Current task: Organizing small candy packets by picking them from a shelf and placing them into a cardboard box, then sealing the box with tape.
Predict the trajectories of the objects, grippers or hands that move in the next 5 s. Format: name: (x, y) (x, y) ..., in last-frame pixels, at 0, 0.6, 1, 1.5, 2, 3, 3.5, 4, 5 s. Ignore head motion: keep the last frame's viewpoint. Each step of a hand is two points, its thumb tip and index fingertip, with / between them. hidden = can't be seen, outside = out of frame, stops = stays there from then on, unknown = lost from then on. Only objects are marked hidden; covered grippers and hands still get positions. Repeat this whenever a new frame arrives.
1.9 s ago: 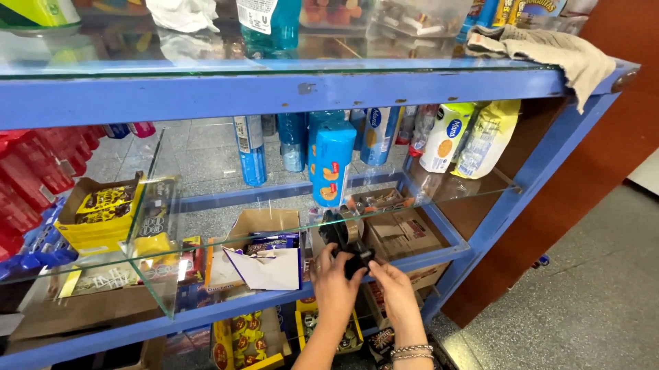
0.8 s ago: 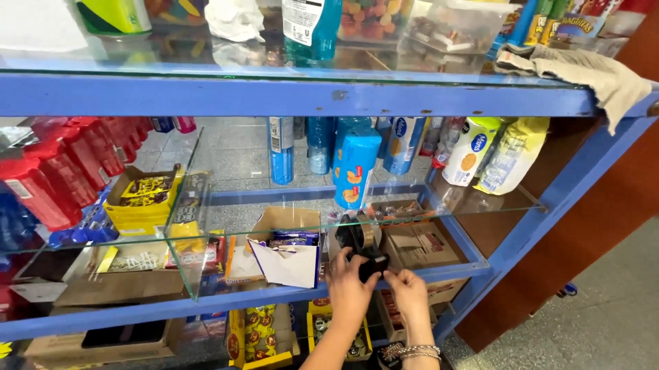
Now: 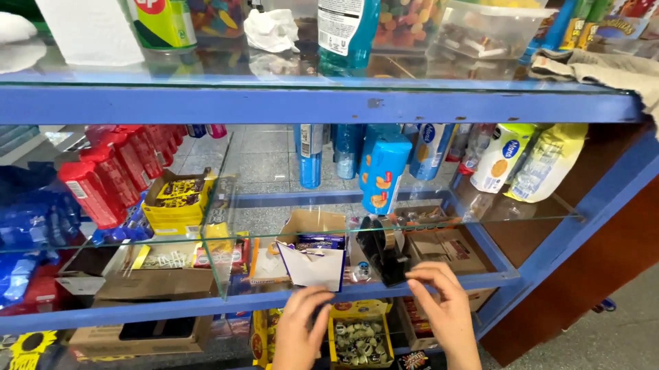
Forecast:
left hand: (328, 307)/(332, 295) (315, 248)/(316, 255) (310, 265)/(329, 238) (310, 271)/(331, 241) (310, 252)/(309, 247) (318, 255)/(313, 259) (303, 254)/(322, 247) (321, 264)/(327, 251) (311, 258)/(318, 247)
right hand: (414, 278)/(406, 279) (405, 284)/(399, 286) (404, 285)/(398, 286) (400, 285)/(394, 286) (400, 283)/(394, 285) (395, 284)/(389, 283) (389, 286)/(383, 286) (377, 286)/(377, 266) (333, 293)/(346, 249)

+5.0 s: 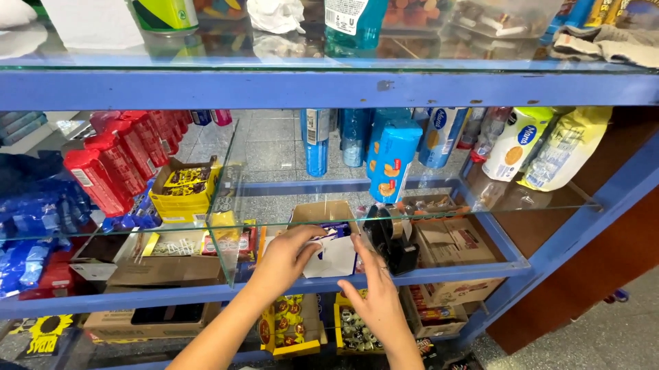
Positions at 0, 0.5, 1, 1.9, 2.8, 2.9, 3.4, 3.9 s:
white and purple cardboard candy box: (326, 243) (333, 241) (335, 241) (328, 243) (329, 261) (332, 261) (333, 257) (334, 251)
left hand: (319, 246)/(326, 234) (316, 255)/(339, 226) (322, 256)/(338, 227) (310, 253)/(326, 237) (336, 278)/(329, 258) (335, 272)/(329, 266) (332, 264)/(326, 255) (326, 251)/(333, 233)
right hand: (341, 280)/(355, 237) (346, 275)/(369, 237) (350, 272)/(374, 231) (353, 247)/(368, 222) (356, 266)/(365, 251) (357, 266)/(366, 252) (358, 261)/(370, 247) (355, 263)/(362, 251)

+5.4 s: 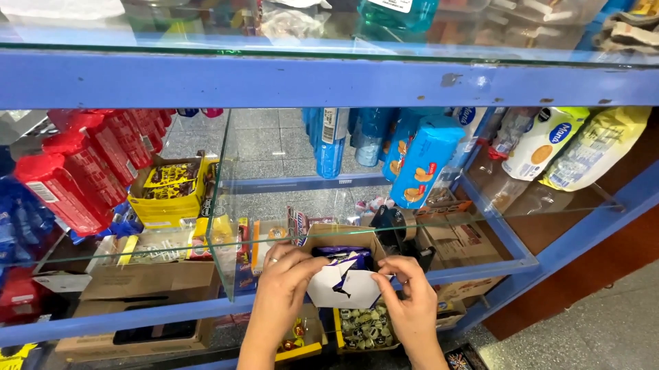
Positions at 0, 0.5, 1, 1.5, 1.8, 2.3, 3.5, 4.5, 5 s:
left hand: (316, 269)/(327, 262) (322, 271)/(330, 264) (321, 273)/(330, 266) (317, 266)/(322, 257) (322, 267)/(328, 258) (319, 265)/(323, 254) (355, 280)/(354, 277) (357, 282)/(361, 277) (355, 282)/(376, 264)
right hand: (377, 276)/(385, 259) (377, 276)/(388, 254) (371, 279)/(381, 257) (376, 278)/(387, 256) (374, 279)/(383, 258) (377, 280)/(390, 259) (374, 278)/(385, 256) (371, 284)/(364, 285) (370, 280)/(364, 289)

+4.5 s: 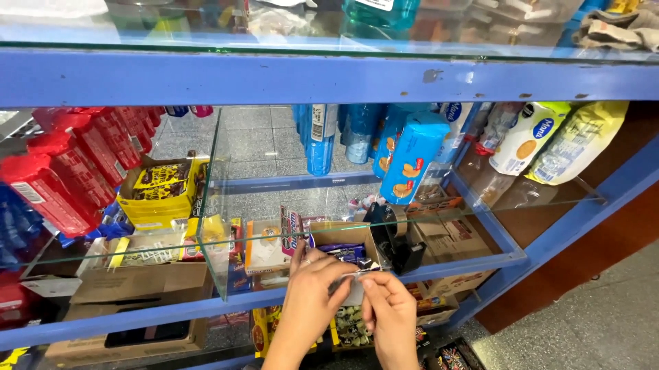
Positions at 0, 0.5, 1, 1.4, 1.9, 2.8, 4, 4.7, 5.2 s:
black tape dispenser: (394, 237) (394, 237) (394, 237) (394, 237) (394, 237) (397, 231) (392, 252) (385, 233) (387, 235)
left hand: (352, 279)/(356, 274) (350, 279)/(370, 261) (356, 278)/(363, 276) (350, 278)/(357, 275) (364, 279)/(358, 283) (353, 309)/(374, 303) (402, 298)/(412, 289) (406, 254)/(387, 270) (408, 255)/(394, 254)
right hand: (366, 280)/(359, 282) (365, 277)/(359, 286) (363, 278)/(356, 286) (352, 288)/(361, 314) (368, 278)/(361, 278) (401, 248)/(437, 224) (414, 257)/(416, 263) (410, 269)/(421, 290) (407, 272)/(416, 293)

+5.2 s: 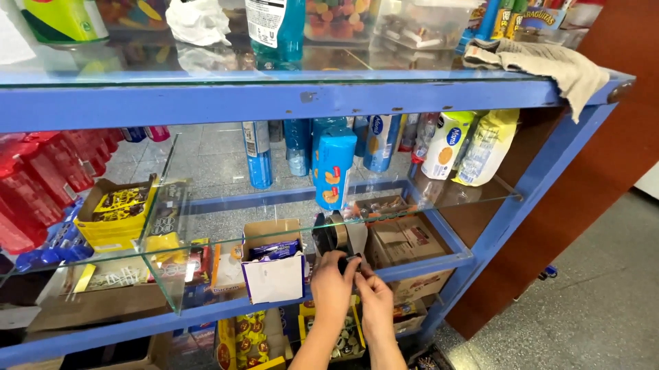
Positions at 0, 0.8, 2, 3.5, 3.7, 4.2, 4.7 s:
left hand: (357, 259)/(345, 259) (357, 263)/(332, 243) (258, 263)/(258, 264) (261, 251)/(266, 248) (261, 251)/(264, 249) (255, 252)/(248, 244) (266, 263)/(265, 260)
right hand: (357, 276)/(365, 294) (361, 273)/(373, 292) (279, 296)/(274, 301) (266, 280)/(296, 301) (271, 286)/(296, 303) (281, 270)/(283, 261) (280, 270)/(282, 265)

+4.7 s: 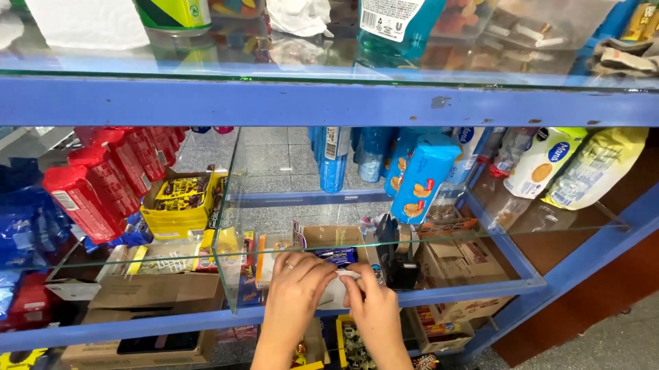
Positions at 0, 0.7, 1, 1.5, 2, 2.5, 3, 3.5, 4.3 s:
left hand: (336, 274)/(334, 270) (330, 289)/(321, 294) (332, 289)/(323, 296) (389, 308)/(398, 300) (400, 322)/(409, 310) (396, 312)/(413, 303) (387, 310)/(411, 297) (395, 306)/(409, 298) (394, 308)/(411, 294)
right hand: (344, 281)/(345, 275) (342, 285)/(344, 285) (342, 285)/(342, 282) (418, 262)/(426, 257) (412, 274)/(406, 277) (411, 276)/(417, 284) (413, 287)/(412, 295) (406, 286)/(418, 306) (410, 283)/(426, 305)

